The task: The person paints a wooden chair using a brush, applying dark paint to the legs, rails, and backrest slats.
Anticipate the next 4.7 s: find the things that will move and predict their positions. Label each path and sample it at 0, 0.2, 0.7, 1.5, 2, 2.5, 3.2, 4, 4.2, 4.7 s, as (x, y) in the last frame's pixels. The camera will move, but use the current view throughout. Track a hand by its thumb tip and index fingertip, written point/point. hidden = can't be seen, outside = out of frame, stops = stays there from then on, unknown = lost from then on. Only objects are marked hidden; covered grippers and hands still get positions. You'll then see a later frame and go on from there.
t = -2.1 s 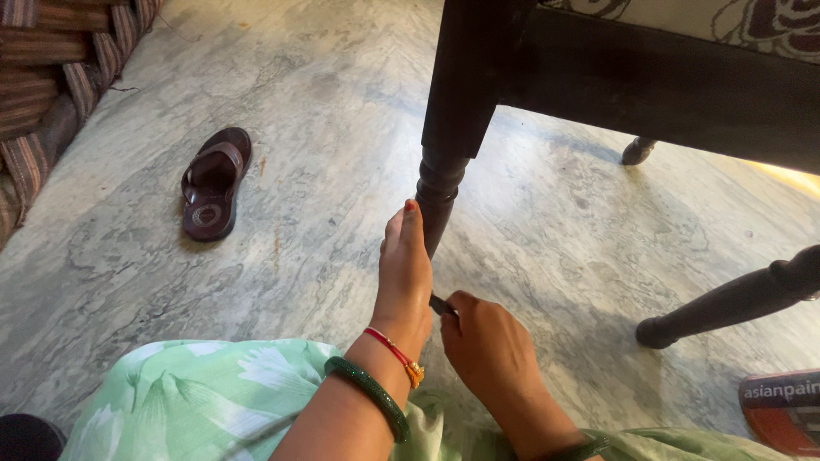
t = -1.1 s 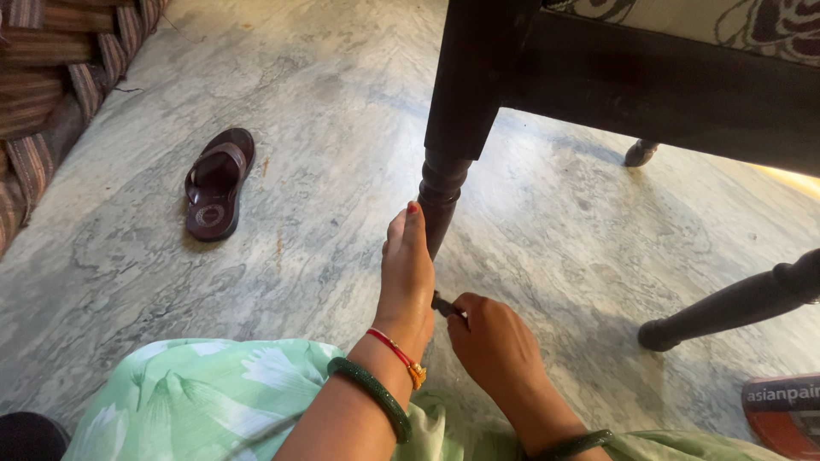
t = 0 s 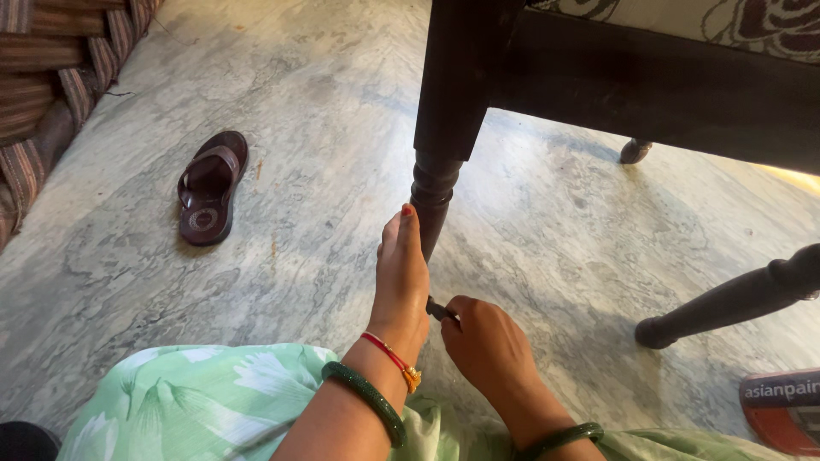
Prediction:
dark-handled paintbrush: (445, 314) (441, 317) (459, 293) (471, 280) (462, 287) (471, 270) (463, 279) (476, 278) (491, 257) (488, 265)
left hand: (405, 206)/(405, 212) (405, 206)/(406, 210) (404, 205)/(405, 210) (404, 206)/(405, 207) (404, 206)/(404, 210) (405, 203)/(405, 203) (406, 202)/(405, 202) (417, 194)/(411, 187) stops
right hand: (453, 319)/(453, 321) (447, 324)/(450, 325) (470, 301)/(472, 300) (483, 285)/(476, 289) (474, 298)/(471, 297) (475, 292)/(472, 290) (471, 288)/(466, 289) (479, 290)/(477, 289) (495, 278)/(489, 273) (504, 278)/(495, 275)

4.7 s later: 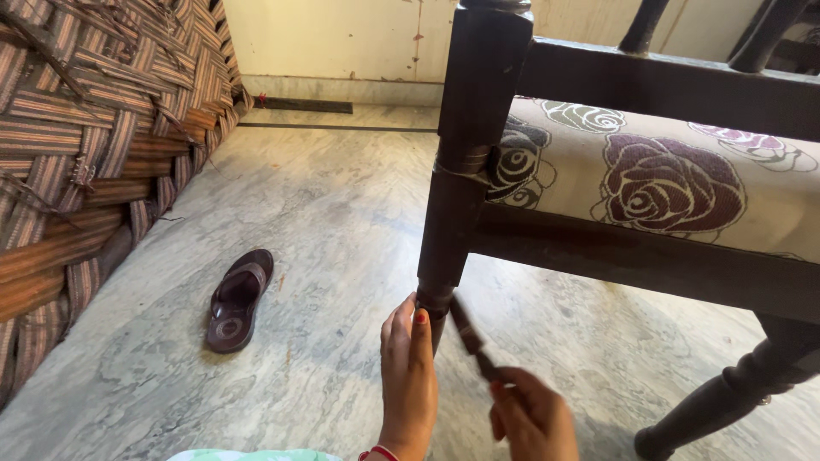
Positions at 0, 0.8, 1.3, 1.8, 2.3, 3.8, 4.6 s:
dark-handled paintbrush: (486, 365) (469, 385) (500, 371) (455, 400) (504, 373) (524, 352) (527, 352)
right hand: (501, 379)/(493, 375) (487, 398)/(479, 397) (506, 389)/(507, 388) (466, 415)/(466, 412) (511, 389)/(513, 393) (529, 371)/(532, 353) (537, 375)/(547, 356)

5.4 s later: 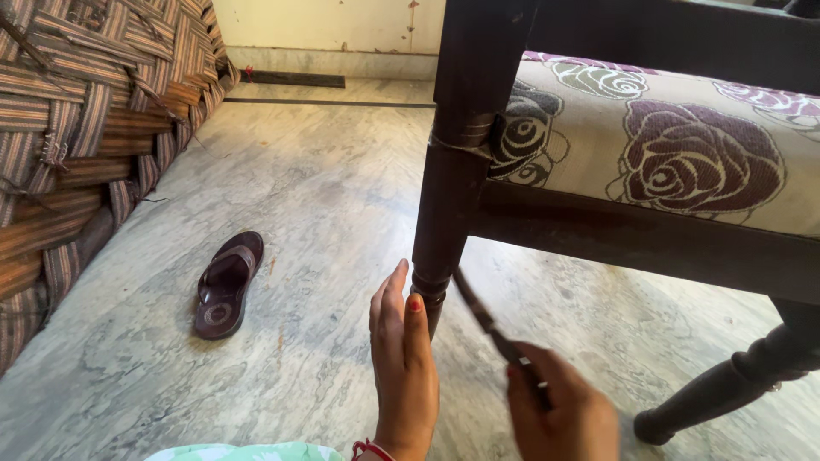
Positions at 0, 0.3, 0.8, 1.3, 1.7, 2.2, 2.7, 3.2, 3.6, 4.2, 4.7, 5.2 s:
dark-handled paintbrush: (504, 346) (498, 352) (483, 361) (532, 279) (541, 307) (518, 324) (507, 326) (499, 331) (565, 317) (522, 323) (522, 310) (513, 317)
left hand: (411, 289)/(403, 264) (414, 295)/(403, 257) (422, 295)/(409, 240) (433, 306)/(406, 241) (431, 310)/(401, 241) (434, 305)/(408, 248) (435, 303)/(414, 251) stops
right hand: (521, 370)/(525, 348) (501, 374)/(511, 344) (499, 390)/(501, 358) (563, 322)/(573, 292) (564, 351)/(580, 332) (550, 359)/(557, 331) (526, 360)/(527, 338) (518, 368)/(522, 344) (597, 358)/(596, 336) (539, 353)/(545, 334) (554, 344)/(559, 318) (529, 349)/(535, 325)

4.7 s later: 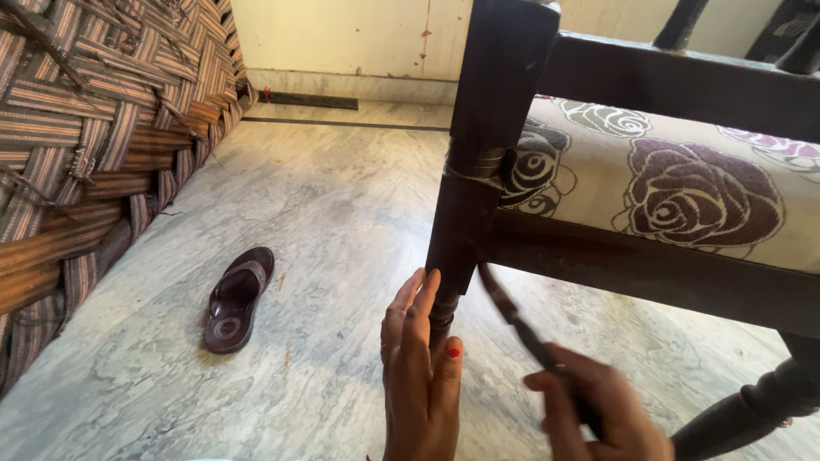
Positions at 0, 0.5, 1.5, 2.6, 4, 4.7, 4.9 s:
dark-handled paintbrush: (529, 339) (520, 345) (508, 370) (526, 367) (525, 370) (522, 369) (478, 385)
right hand: (562, 374)/(566, 348) (536, 378)/(543, 354) (538, 392)/(540, 375) (550, 394)/(554, 377) (546, 394)/(553, 376) (537, 393)/(545, 375) (495, 408)/(496, 380)

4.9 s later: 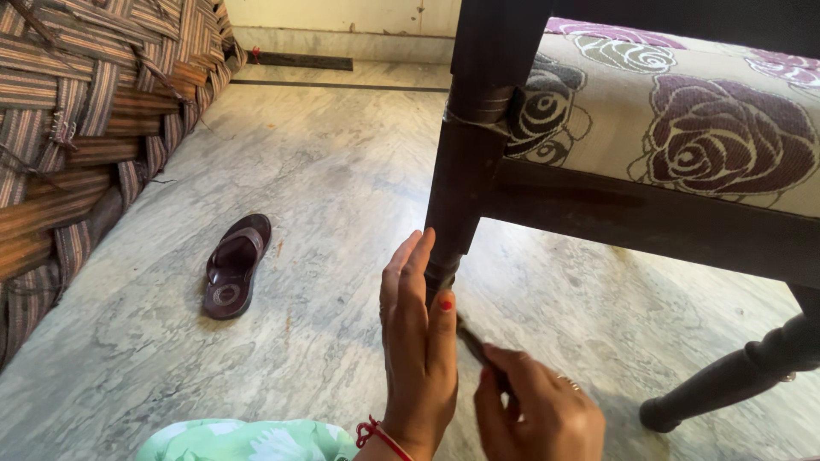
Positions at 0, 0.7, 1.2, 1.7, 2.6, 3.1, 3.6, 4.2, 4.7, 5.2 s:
dark-handled paintbrush: (477, 347) (507, 330) (529, 309) (531, 318) outside outside outside outside outside outside
left hand: (443, 290)/(427, 233) (446, 294)/(424, 225) (453, 298)/(422, 222) (464, 294)/(423, 211) outside outside (719, 72)/outside (671, 139)/outside (720, 66)/outside outside
right hand: (494, 369)/(495, 341) (528, 358)/(534, 331) (556, 362)/(560, 333) (549, 354)/(561, 324) outside outside outside (801, 189)/(819, 127) outside outside

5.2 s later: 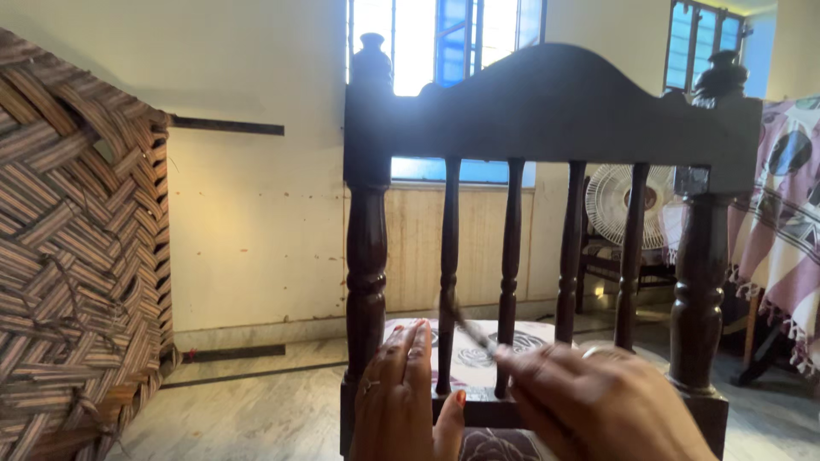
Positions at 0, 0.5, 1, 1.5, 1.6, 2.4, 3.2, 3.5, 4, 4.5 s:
dark-handled paintbrush: (500, 356) (510, 318) (515, 273) (507, 323) (517, 344) (562, 284) (516, 272) (528, 279) (496, 400) (497, 392)
left hand: (458, 399)/(420, 323) (448, 304)/(436, 247) (451, 277)/(437, 229) (457, 272)/(443, 224) (456, 274)/(442, 224) (452, 278)/(445, 227) (452, 276)/(442, 226) (451, 274)/(444, 223) (455, 291)/(444, 238) (443, 310)/(433, 259)
right hand: (524, 385)/(508, 356) (526, 358)/(513, 332) (529, 310)/(523, 287) (523, 342)/(515, 328) (533, 355)/(514, 337) (551, 309)/(538, 288) (524, 295)/(517, 269) (540, 315)/(530, 295) (512, 429)/(499, 398) (518, 424)/(509, 393)

